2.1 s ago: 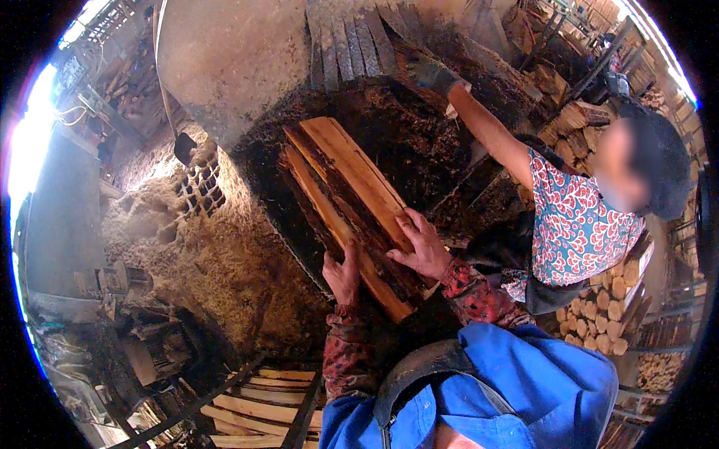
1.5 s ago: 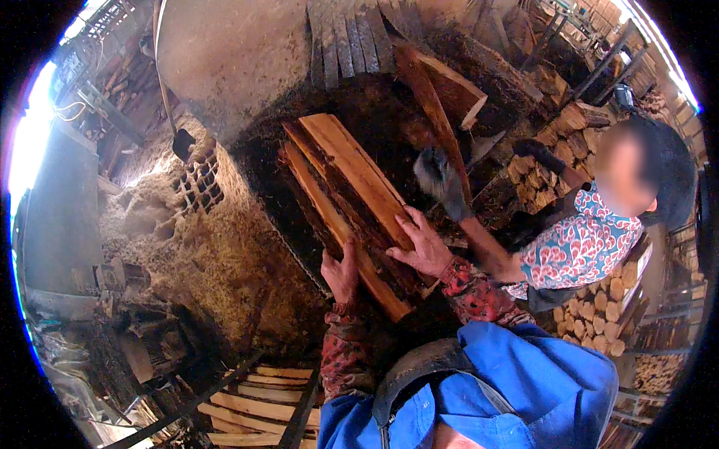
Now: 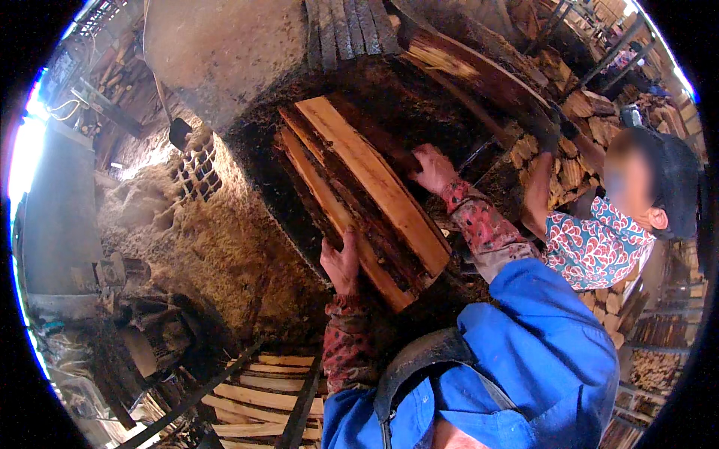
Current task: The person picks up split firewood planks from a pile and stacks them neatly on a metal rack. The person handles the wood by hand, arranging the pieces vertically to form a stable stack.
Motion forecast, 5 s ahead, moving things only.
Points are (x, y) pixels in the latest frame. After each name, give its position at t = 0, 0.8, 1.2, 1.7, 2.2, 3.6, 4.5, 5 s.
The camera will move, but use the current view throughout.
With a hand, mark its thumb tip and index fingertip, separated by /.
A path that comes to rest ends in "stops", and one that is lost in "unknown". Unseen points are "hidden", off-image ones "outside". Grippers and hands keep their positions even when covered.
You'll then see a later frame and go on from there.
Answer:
bundle of split planks: (362, 202) (370, 199) (372, 192) (367, 197) (371, 200) (379, 258) (365, 340) (389, 339)
thin bark-backed slat: (376, 135) (412, 130) (399, 172) (399, 172) hidden hidden hidden hidden
narrow bark-edged plank: (466, 101) (466, 101) (458, 93) (457, 106) (383, 129) (378, 211) (336, 313) hidden
left hand: (346, 231)/(342, 232) (351, 233)/(342, 229) (356, 225)/(350, 227) (345, 236)/(336, 236) (351, 230)/(340, 231) (369, 297)/(382, 284) (372, 370)/(379, 352) (384, 359)/(393, 344)
right hand: (413, 173)/(415, 155) (451, 177)/(450, 163) (499, 142)/(499, 129) (481, 158)/(491, 135) (415, 183)/(419, 166) (407, 243)/(404, 226) (375, 311)/(374, 296) (375, 319)/(383, 317)

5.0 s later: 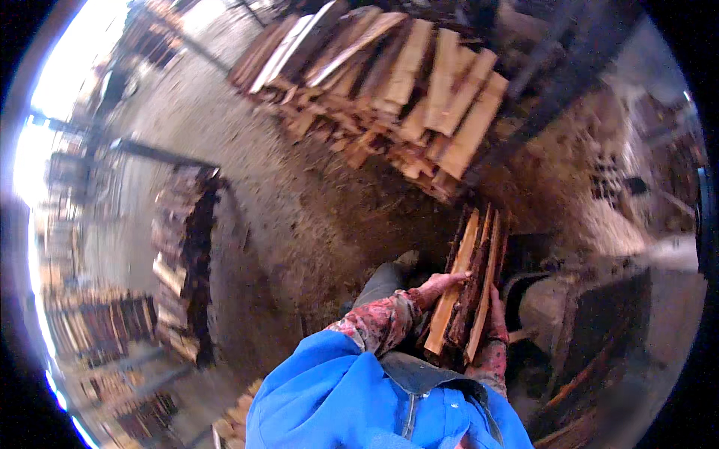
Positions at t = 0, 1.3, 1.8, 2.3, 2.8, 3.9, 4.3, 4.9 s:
bundle of split planks: (469, 283) (205, 278) (165, 268) (155, 290) (147, 301) (163, 321) (180, 312) (180, 311)
left hand: (471, 274)/(463, 284) (200, 279)/(215, 278) (165, 271)/(177, 268) (159, 294)/(167, 290) (151, 304)/(158, 301) (165, 329)/(172, 330) (183, 323)/(189, 328) (207, 352)/(211, 358)
right hand: (495, 285)/(481, 286) (227, 250)/(239, 261) (180, 246)/(189, 254) (159, 271)/(171, 275) (151, 285)/(161, 290) (169, 312)/(178, 307) (194, 309)/(192, 297) (198, 329)/(203, 324)

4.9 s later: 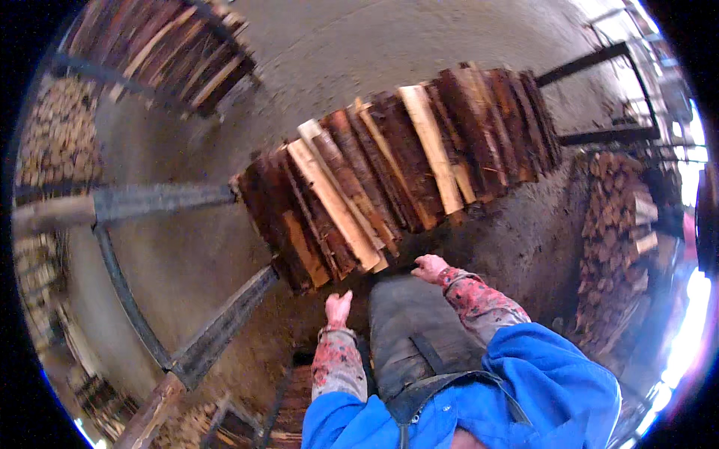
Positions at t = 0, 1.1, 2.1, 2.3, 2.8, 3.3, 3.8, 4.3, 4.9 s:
left hand: (349, 293)/(340, 299) (416, 263)/(404, 265) (527, 272)/(524, 268) (546, 275)/(540, 274) (568, 302)/(565, 299) (566, 330)/(563, 327) (558, 329)/(558, 327) (564, 346)/(563, 344) (558, 351)/(557, 350)
right hand: (412, 273)/(418, 265) (478, 340)/(476, 344) (502, 357)/(496, 360) (501, 360)/(494, 362) (499, 364)/(491, 363) (495, 378)/(491, 379) (527, 395)/(521, 395) (544, 425)/(540, 427) (536, 432)/(532, 438)

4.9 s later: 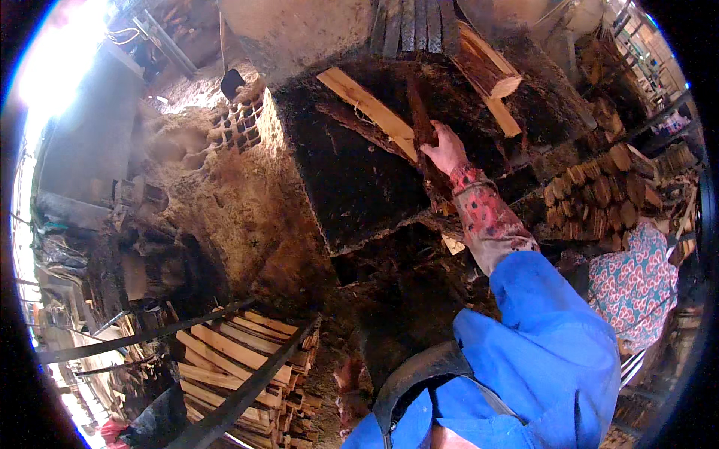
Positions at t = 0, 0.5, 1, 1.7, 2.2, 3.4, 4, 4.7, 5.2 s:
rough bark strip: (425, 135) (381, 112) (382, 96) (364, 124) (356, 120) (359, 110) hidden hidden hidden
pale split plank: (373, 112) (373, 112) (366, 93) (355, 119) (347, 116) (355, 109) (358, 105) (361, 119) (360, 123)
long tan plank: (494, 107) (494, 107) (494, 107) (494, 107) (494, 107) (405, 75) (389, 77) (397, 107) (395, 109)
flat bark-backed board: hidden hidden hidden hidden hidden (519, 120) (519, 120) (503, 102) (475, 129)
left hand: (353, 360)/(352, 358) (355, 341)/(351, 338) (319, 315)/(327, 319) (365, 185)/(362, 186) (383, 163)/(380, 164) (385, 150)/(374, 151) (388, 139)/(373, 139) (387, 146)/(363, 151) (387, 151)/(359, 152)
right hand: (424, 145)/(433, 122) (402, 117)/(399, 100) (413, 146)/(413, 111) (390, 193)/(401, 158) (388, 205)/(392, 170) (437, 167)/(436, 151) (424, 188)/(420, 163) (495, 134)/(513, 118) (467, 152)/(486, 145)

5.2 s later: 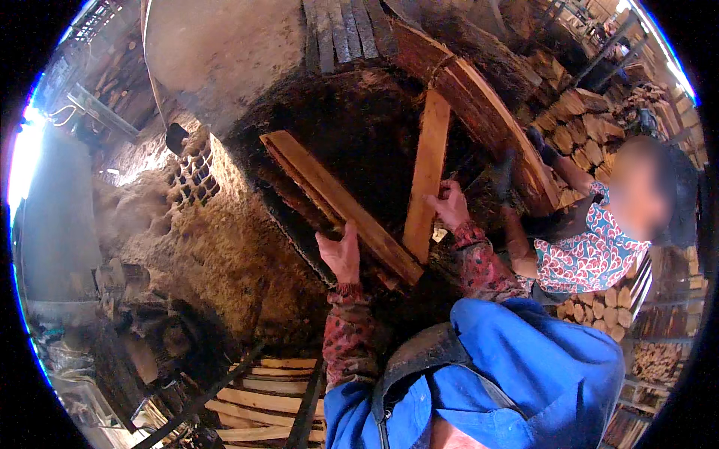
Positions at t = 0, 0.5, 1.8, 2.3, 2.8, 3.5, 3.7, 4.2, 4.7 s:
pale split plank: (315, 196) (314, 195) (291, 201) (296, 202) (300, 200) (304, 196) (302, 187) hidden hidden
flat bark-backed board: (428, 174) (437, 190) (311, 208) (316, 208) (322, 208) (337, 209) (338, 201) hidden hidden
wide bark-covered slab: hidden (422, 82) (422, 82) (422, 82) (422, 82) (427, 119) (384, 129) (311, 186) (316, 187)
left hand: (347, 223)/(321, 225) (344, 226)/(325, 224) (333, 236)/(319, 236) (335, 237)/(320, 235) (337, 235)/(312, 236) (336, 228)/(317, 229) (343, 220)/(327, 222) (326, 214)/(331, 214) (343, 219)/(335, 215)
right hand: (424, 198)/(441, 181) (436, 209)/(433, 204) (356, 252)/(355, 229) (355, 256)/(353, 233) (360, 249)/(361, 228) (444, 162)/(451, 146) (425, 191)/(428, 182) (362, 248)/(362, 223) (366, 261)/(359, 233)

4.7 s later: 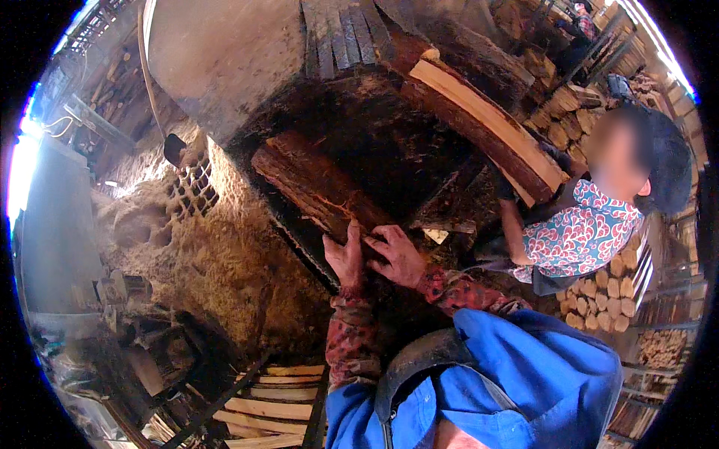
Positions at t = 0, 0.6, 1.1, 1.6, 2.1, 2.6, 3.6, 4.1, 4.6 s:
wide bark-covered slab: (326, 196) (316, 211) (322, 208) (305, 246) (300, 285) (301, 262) (335, 205) (344, 192) (342, 214)
reddish bark slab: hidden (405, 97) (405, 97) (405, 97) (411, 140) (408, 127) (354, 169) (369, 148) (365, 179)
left hand: (350, 225)/(342, 222) (337, 231)/(326, 231) (342, 234)/(334, 230) (335, 248)/(325, 242) (323, 273)/(313, 265) (325, 261)/(308, 258) (355, 224)/(336, 227) (355, 214)/(332, 218) (353, 227)/(331, 227)
right hand: (374, 263)/(367, 238) (358, 269)/(351, 243) unknown

